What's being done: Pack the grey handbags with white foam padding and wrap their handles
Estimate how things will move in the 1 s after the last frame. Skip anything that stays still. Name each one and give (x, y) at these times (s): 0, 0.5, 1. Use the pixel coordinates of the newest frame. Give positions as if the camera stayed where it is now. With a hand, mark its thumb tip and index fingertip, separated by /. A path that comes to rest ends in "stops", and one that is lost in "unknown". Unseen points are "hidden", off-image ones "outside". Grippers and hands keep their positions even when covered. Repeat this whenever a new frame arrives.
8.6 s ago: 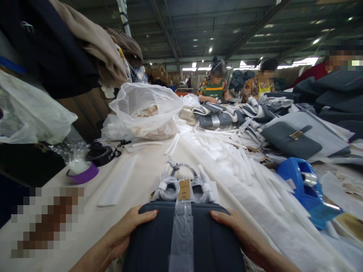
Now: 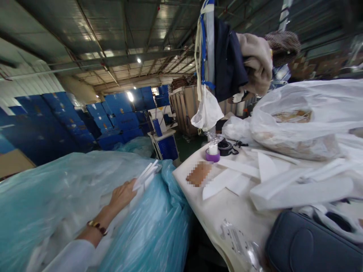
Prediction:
bunch of white foam strips: (145, 177) (242, 145) (255, 166)
left hand: (131, 190)/(134, 182) (229, 164)/(227, 150) (270, 190)/(262, 184)

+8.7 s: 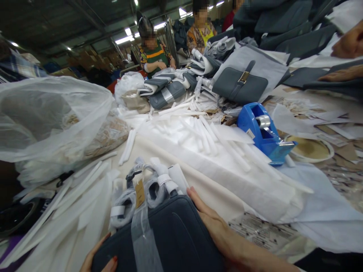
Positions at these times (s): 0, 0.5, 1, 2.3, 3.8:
grey handbag with wrapped handles and tag: (159, 240) (160, 234) (166, 236) (114, 232) (113, 238)
long white foam strip: hidden (98, 224) (98, 224) (98, 224) (77, 241)
right hand: (190, 203)/(188, 190) (192, 218)/(188, 187) (197, 207)/(201, 182) (97, 216)/(72, 221) (83, 265)/(116, 242)

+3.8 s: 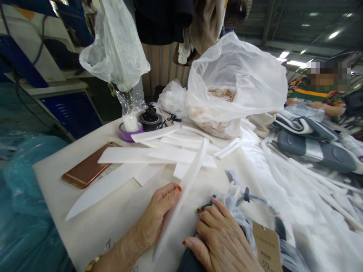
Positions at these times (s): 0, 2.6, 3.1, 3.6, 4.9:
grey handbag with wrapped handles and tag: (218, 253) (226, 232) (227, 234) (225, 251) (216, 251)
long white foam strip: (183, 195) (203, 241) (210, 223) (214, 209) (192, 246)
left hand: (184, 191)/(190, 192) (213, 219)/(207, 216) (217, 228)/(212, 235) (219, 212)/(214, 219) outside

